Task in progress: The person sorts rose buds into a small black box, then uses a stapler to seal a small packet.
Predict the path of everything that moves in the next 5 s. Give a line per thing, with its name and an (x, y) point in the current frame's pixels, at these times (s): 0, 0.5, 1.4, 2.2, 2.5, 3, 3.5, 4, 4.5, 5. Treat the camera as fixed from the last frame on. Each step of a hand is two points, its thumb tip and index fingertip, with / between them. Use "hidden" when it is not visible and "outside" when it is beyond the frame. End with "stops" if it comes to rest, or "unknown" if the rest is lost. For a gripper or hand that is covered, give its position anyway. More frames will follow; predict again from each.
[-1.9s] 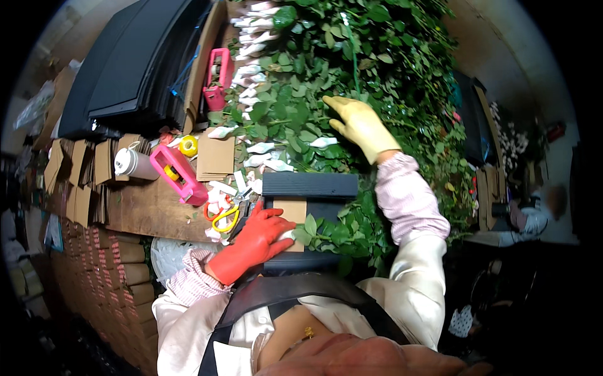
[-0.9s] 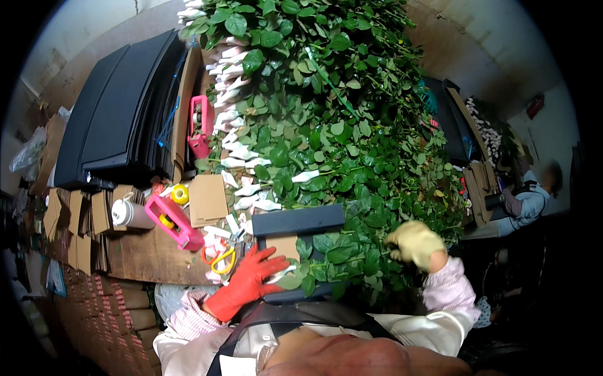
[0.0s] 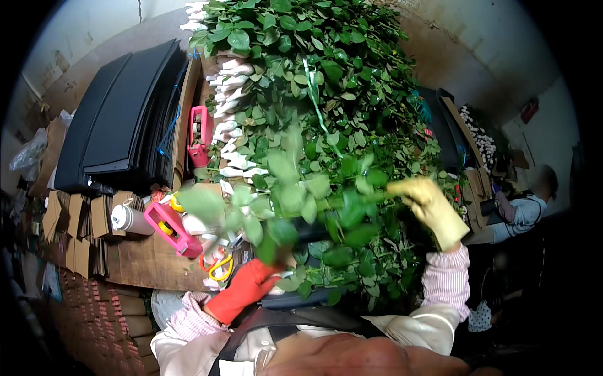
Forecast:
long-stemmed rose: (301, 205) (342, 259) (334, 253) (334, 253) (334, 253) (334, 253) (334, 253) (334, 253) hidden hidden
long-stemmed rose: hidden hidden hidden (294, 49) (300, 45) (296, 150) stops
long-stemmed rose: hidden hidden hidden hidden hidden hidden hidden (332, 99) (357, 251) (330, 257)
white mesh bud sleeve: hidden hidden hidden hidden hidden (213, 176) (223, 148) stops
left hand: (276, 280)/(282, 268) (274, 281)/(277, 259) (274, 280)/(273, 274) (276, 278)/(275, 272) (276, 275)/(276, 270) (276, 274)/(277, 266) (277, 276)/(277, 269) (280, 271)/(282, 263) (278, 266)/(270, 240) (278, 269)/(276, 244)
right hand: (403, 196)/(392, 188) (416, 247)/(405, 243) (324, 60)/(321, 52) (310, 63)/(307, 41) (321, 53)/(318, 49) (325, 150)/(317, 136) (335, 57)/(339, 38) (404, 134)/(398, 121) (424, 240)/(415, 234) (405, 241)/(399, 224)

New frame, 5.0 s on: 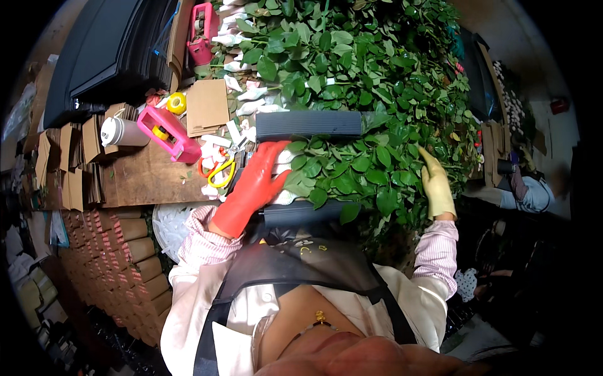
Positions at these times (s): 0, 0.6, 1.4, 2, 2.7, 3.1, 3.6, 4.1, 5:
long-stemmed rose: (306, 42) (306, 42) (324, 39) (320, 33) (366, 152) (353, 156) (354, 147) (350, 150) (339, 149)
white mesh bud sleeve: (229, 39) (229, 39) (239, 47) (187, 97) (284, 160) (290, 145) (287, 150) (265, 158) (263, 170)
left hand: (287, 173)/(288, 142) (292, 160)/(287, 144) (289, 162)/(287, 149) (289, 161)/(287, 147) (294, 155)/(293, 140) (301, 157)/(287, 143) (268, 154)/(270, 149) (281, 154)/(275, 156) (279, 169)/(276, 172)
right hand: (426, 169)/(422, 148) (374, 75)/(371, 66) (356, 46)/(349, 37) (393, 44)/(387, 32) (423, 148)/(413, 127) (315, 150)/(319, 140) (320, 148)/(324, 142) (316, 150)/(324, 143) (314, 166)/(320, 142)

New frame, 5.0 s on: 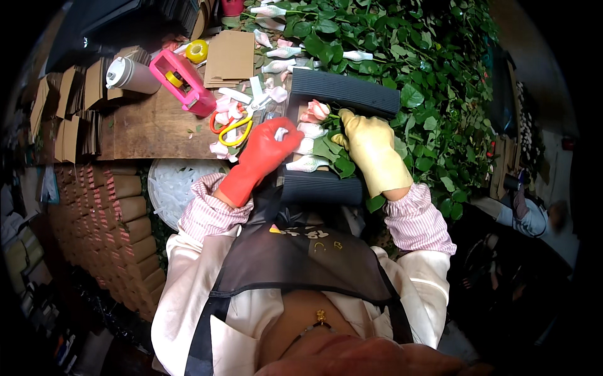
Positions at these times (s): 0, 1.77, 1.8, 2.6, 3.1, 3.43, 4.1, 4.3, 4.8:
left hand: (300, 135)/(296, 138) (298, 160)/(293, 159) (298, 159)/(293, 159) (259, 156)/(252, 145) (317, 147)/(312, 136) (317, 146)/(317, 139) (284, 149)/(290, 115) (289, 155)/(300, 114) (296, 161)/(300, 114)
right hand: (336, 139)/(346, 116) (332, 165)/(346, 163) (332, 164)/(347, 164) (334, 141)/(341, 133) (347, 149)/(344, 141) (343, 148)/(342, 141) (340, 166)/(342, 156) (333, 163)/(344, 163) (322, 167)/(337, 164)

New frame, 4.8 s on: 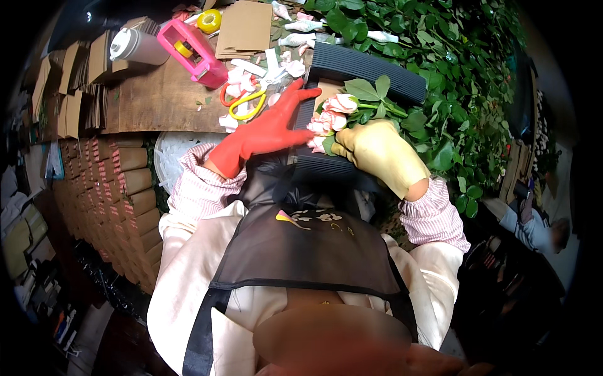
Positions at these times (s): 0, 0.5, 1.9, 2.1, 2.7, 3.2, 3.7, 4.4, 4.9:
black corrugated wrapper: (354, 117) (354, 117) (354, 117) (354, 117) (354, 117) (354, 117) (354, 117) (354, 117) (343, 126)
brown cardboard sheet: (245, 28) (245, 28) (245, 28) (245, 28) (245, 28) (245, 28) (250, 8) (344, 119) (338, 122)
left hand: (311, 140)/(318, 90) (327, 136)/(319, 93) (337, 114)/(314, 81) (334, 107)/(317, 84) (333, 106)/(320, 90) (309, 86)/(300, 67) (239, 21)/(229, 21) (333, 126)/(346, 85) (324, 141)/(343, 91)
right hand: (337, 148)/(354, 147) (350, 135)/(352, 132) (351, 107)/(350, 105) (354, 120)/(356, 118) (354, 98)/(349, 86) (373, 124)/(375, 94) (364, 138)/(368, 114) (351, 123)/(350, 133) (356, 165)/(362, 174)

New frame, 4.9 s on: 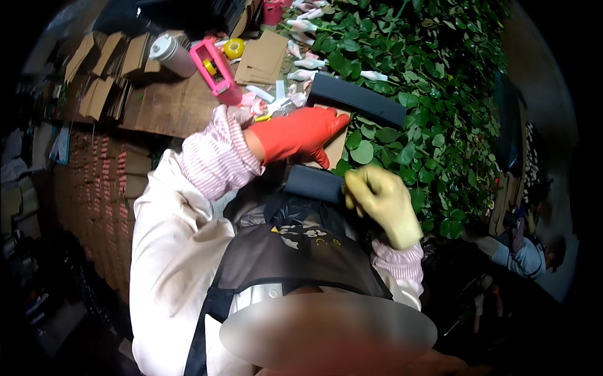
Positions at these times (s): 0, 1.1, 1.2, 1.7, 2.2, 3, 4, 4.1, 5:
black corrugated wrapper: (337, 146) (354, 134) (356, 134) (355, 137) (348, 138) stops
black stapler: hidden hidden hidden hidden hidden (293, 133) hidden hidden (299, 105)
brown cardboard sheet: (334, 146) (332, 110) (332, 110) hidden hidden hidden hidden hidden hidden
left hand: (321, 164)/(342, 122) (326, 165)/(344, 154) (327, 164)/(346, 153) (330, 164)/(346, 155) (293, 157)/(286, 120) (282, 156)/(297, 124) (282, 148)/(286, 140) (282, 148)/(282, 145) (292, 103)/(296, 96)
right hand: (346, 179)/(351, 190) (357, 120)/(359, 106) (360, 91)/(368, 64) (361, 141)/(354, 132) (369, 160)/(353, 135) (367, 159)/(352, 132) (364, 149)/(357, 131) (361, 147)/(355, 129) (359, 154)/(348, 132)

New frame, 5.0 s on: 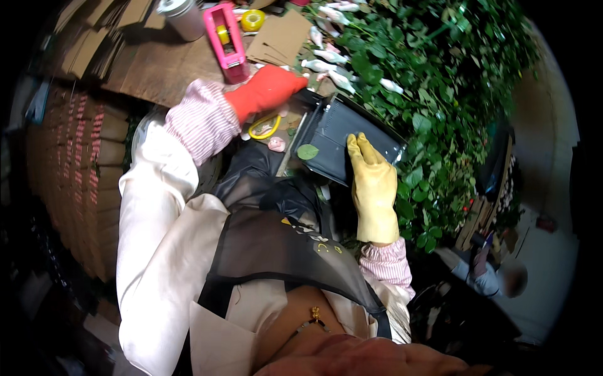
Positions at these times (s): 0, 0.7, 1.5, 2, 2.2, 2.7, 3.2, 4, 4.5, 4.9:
black stapler: (303, 97) (261, 95) (310, 165) (307, 180) (319, 184) (296, 176) (318, 200) (238, 174) (252, 178) (253, 181)
handful of paper and leaf scraps: hidden hidden (329, 219) hidden hidden hidden hidden (295, 179) (329, 188) (361, 211)
left hand: (295, 92)/(300, 85) (276, 121)/(268, 97) (296, 197)/(314, 169) (298, 184)/(312, 173) (289, 201)/(306, 183) (296, 200)/(299, 179) (245, 208)/(245, 217) (243, 158)/(252, 170) (258, 168)/(265, 180) (260, 170)/(265, 182)
right hand: (360, 160)/(353, 136) (312, 196)/(360, 147) (425, 209)/(437, 194) (312, 210)/(345, 167) (337, 208)/(362, 158) (310, 216)/(325, 182) (360, 227)/(363, 203) (294, 185)/(306, 174) (330, 196)/(334, 185) (361, 224)/(351, 203)

